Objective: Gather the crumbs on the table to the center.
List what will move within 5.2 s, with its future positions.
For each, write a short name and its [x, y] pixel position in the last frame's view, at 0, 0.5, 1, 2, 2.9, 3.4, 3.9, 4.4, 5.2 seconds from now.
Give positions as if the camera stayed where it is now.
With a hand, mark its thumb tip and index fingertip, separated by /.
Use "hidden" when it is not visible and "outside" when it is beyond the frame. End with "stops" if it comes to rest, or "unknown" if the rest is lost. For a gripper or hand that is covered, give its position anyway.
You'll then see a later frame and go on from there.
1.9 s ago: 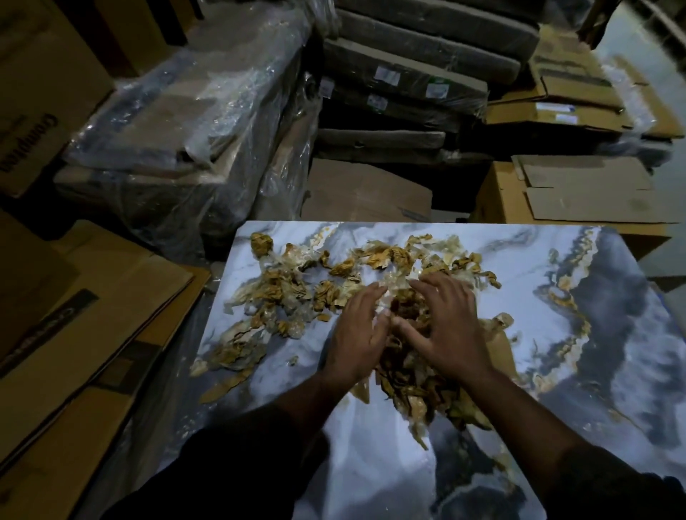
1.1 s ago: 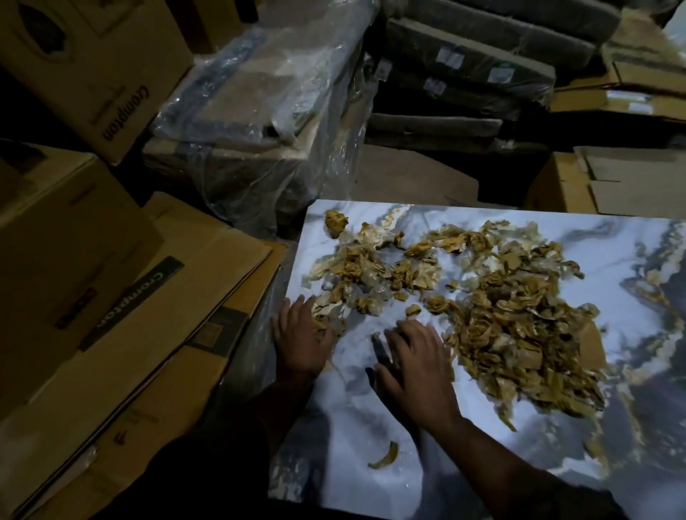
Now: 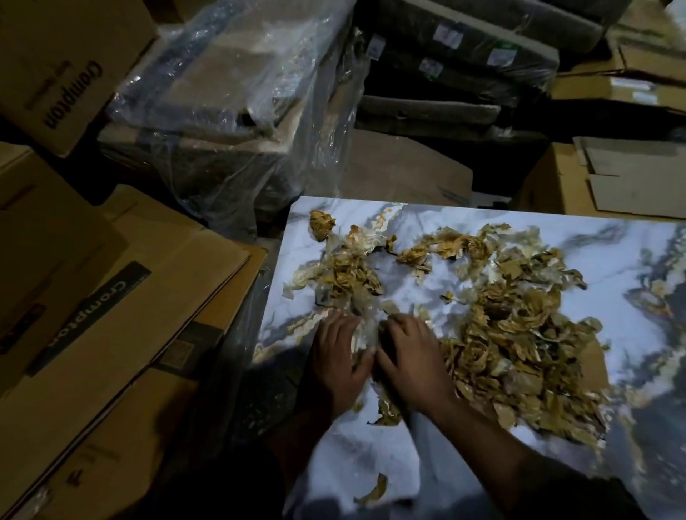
brown and clear crumpled scraps (crumbs): [482, 327] [489, 335] [493, 338] [498, 333] [510, 315] [498, 314] [505, 318] [496, 317] [505, 316]
left hand: [368, 343]/[357, 321] [373, 337]/[373, 306] [376, 358]/[374, 333] [405, 312]/[407, 329] [553, 284]/[549, 298] [517, 311]/[514, 319] [526, 312]/[519, 302] [541, 336]/[527, 312] [532, 325]/[533, 306]
right hand: [377, 344]/[384, 325] [376, 340]/[380, 323] [370, 422]/[392, 354] [414, 345]/[421, 321] [550, 319]/[561, 289] [518, 352]/[535, 311] [542, 360]/[573, 298] [541, 345]/[545, 308] [548, 342]/[595, 318]

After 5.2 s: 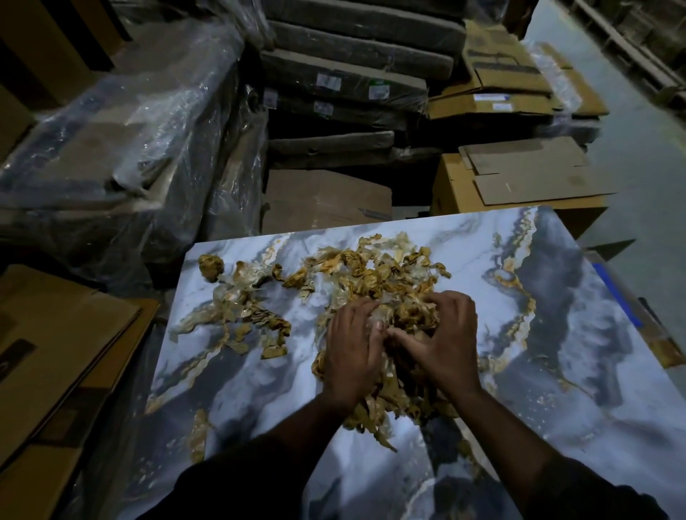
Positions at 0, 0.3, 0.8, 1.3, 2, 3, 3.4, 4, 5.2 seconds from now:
brown and clear crumpled scraps (crumbs): [386, 316] [386, 318] [381, 321] [382, 322] [380, 328] [380, 328] [374, 313] [365, 293] [375, 324]
left hand: [374, 319]/[376, 303] [371, 321]/[373, 305] [347, 331]/[352, 320] [239, 354]/[248, 348] [181, 393]/[190, 389] [207, 370]/[218, 365] [202, 298]/[207, 292] [230, 269]/[224, 265] [229, 327]/[225, 314]
right hand: [391, 332]/[423, 302] [390, 329]/[426, 332] [390, 318]/[408, 335] [282, 352]/[299, 371] [239, 457]/[238, 457] [254, 459]/[268, 449] [251, 318]/[259, 329] [235, 288]/[248, 264] [232, 366]/[259, 317]

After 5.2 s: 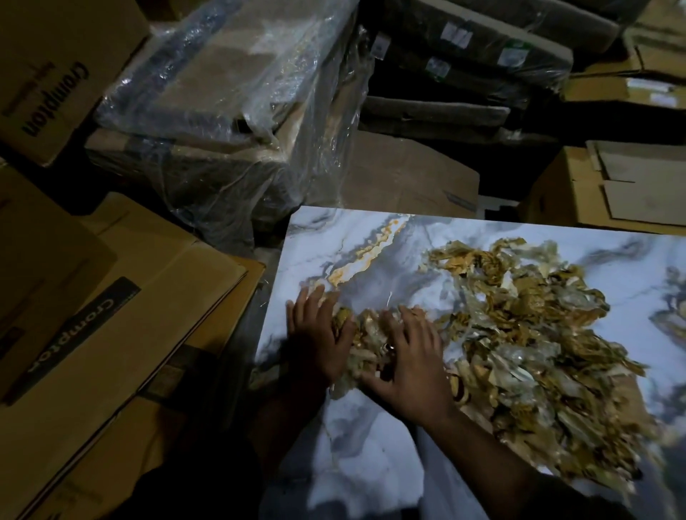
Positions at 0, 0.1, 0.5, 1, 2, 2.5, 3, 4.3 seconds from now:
brown and clear crumpled scraps (crumbs): [514, 348] [514, 352] [523, 352] [537, 356] [522, 343] [529, 356] [532, 363] [504, 355]
left hand: [347, 314]/[337, 296] [352, 322]/[345, 306] [365, 340]/[368, 329] [416, 315]/[431, 314] [518, 347]/[524, 345] [531, 359]/[525, 335] [502, 345]/[478, 316] [474, 267]/[445, 254]
right hand: [357, 365]/[383, 312] [346, 375]/[372, 320] [361, 378]/[372, 360] [416, 370]/[431, 341] [518, 396]/[525, 351] [555, 417]/[578, 346] [624, 411]/[615, 362] [612, 286]/[621, 273]

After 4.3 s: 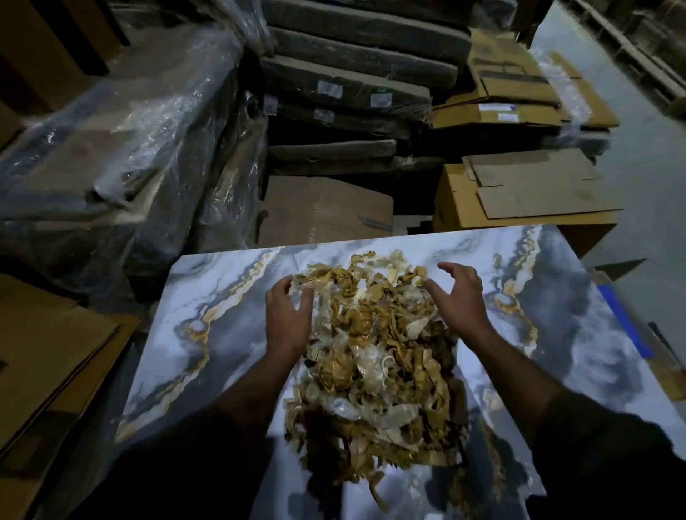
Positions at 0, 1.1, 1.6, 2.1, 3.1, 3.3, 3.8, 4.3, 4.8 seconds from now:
brown and clear crumpled scraps (crumbs): [373, 359] [371, 354] [372, 359] [374, 369] [372, 382] [369, 386] [369, 396] stops
left hand: [308, 285]/[291, 278] [354, 274]/[342, 257] [361, 297]/[355, 275] [358, 295]/[354, 294] [348, 339]/[346, 329] [348, 346]/[348, 336] [325, 355]/[336, 330] [353, 396]/[337, 355] [348, 386]/[337, 345]
right hand: [425, 281]/[438, 268] [350, 270]/[350, 268] [369, 311]/[360, 269] [364, 313]/[360, 297] [366, 361]/[367, 339] [367, 369]/[369, 345] [359, 381]/[366, 332] [357, 391]/[365, 348] [353, 397]/[372, 346]

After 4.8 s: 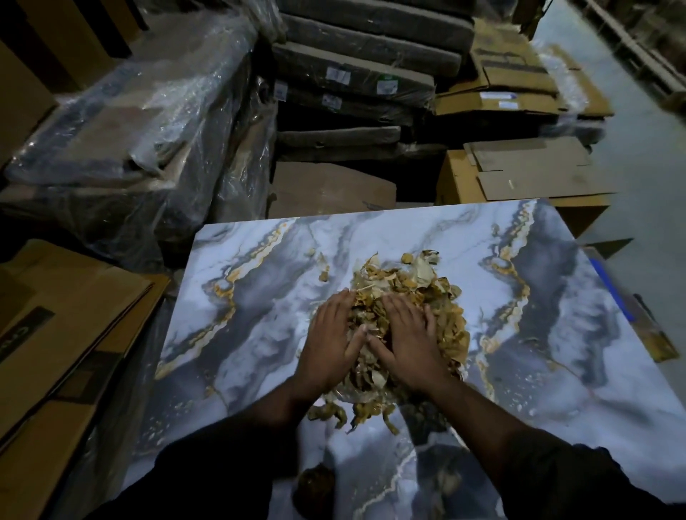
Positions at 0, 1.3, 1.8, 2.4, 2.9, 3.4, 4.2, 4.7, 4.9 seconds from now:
brown and clear crumpled scraps (crumbs): [384, 332] [386, 348] [375, 342] [383, 332] [380, 341] [382, 334] [373, 342] stops
left hand: [364, 322]/[354, 290] [350, 313]/[349, 287] [355, 289]/[354, 285] [354, 267]/[357, 263] [338, 251]/[324, 247] [352, 259]/[361, 262] [346, 299]/[341, 288] [314, 333]/[306, 309] [340, 347]/[322, 321]
right hand: [369, 330]/[384, 293] [304, 480]/[324, 480] [381, 295]/[395, 287] [413, 267]/[405, 263] [413, 247]/[411, 246] [399, 268]/[392, 264] [410, 297]/[414, 278] [457, 350]/[469, 329] [429, 350]/[451, 333]

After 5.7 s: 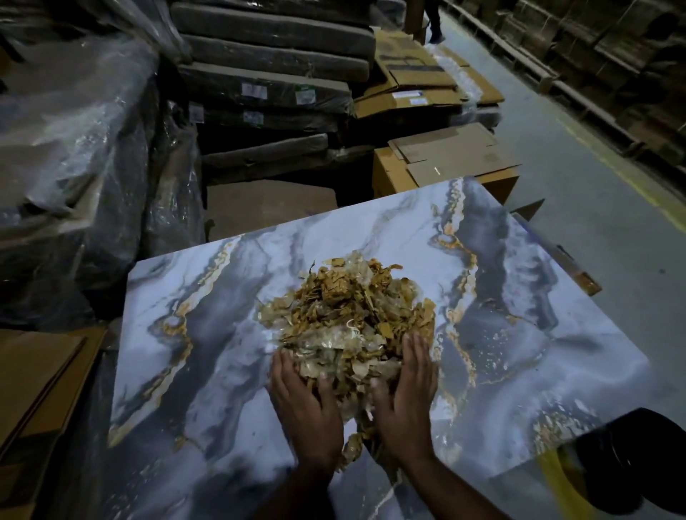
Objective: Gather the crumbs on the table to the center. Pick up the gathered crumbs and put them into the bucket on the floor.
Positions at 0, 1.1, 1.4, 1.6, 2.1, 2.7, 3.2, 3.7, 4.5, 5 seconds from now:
brown and clear crumpled scraps (crumbs): [348, 332] [348, 321] [338, 294] [333, 287] [350, 246] [345, 268] [430, 313] [664, 385] outside outside
left hand: [316, 370]/[287, 350] [322, 278]/[321, 279] [302, 254]/[327, 266] [292, 265]/[325, 268] [288, 264]/[298, 256] [290, 244]/[325, 234] [387, 272]/[421, 290] [630, 370]/[664, 357] outside outside
right hand: [378, 372]/[406, 334] [322, 310]/[316, 280] [317, 298]/[316, 265] [312, 292]/[316, 261] [329, 245]/[345, 240] [354, 229]/[354, 240] [453, 284]/[446, 289] outside/[668, 361] outside outside

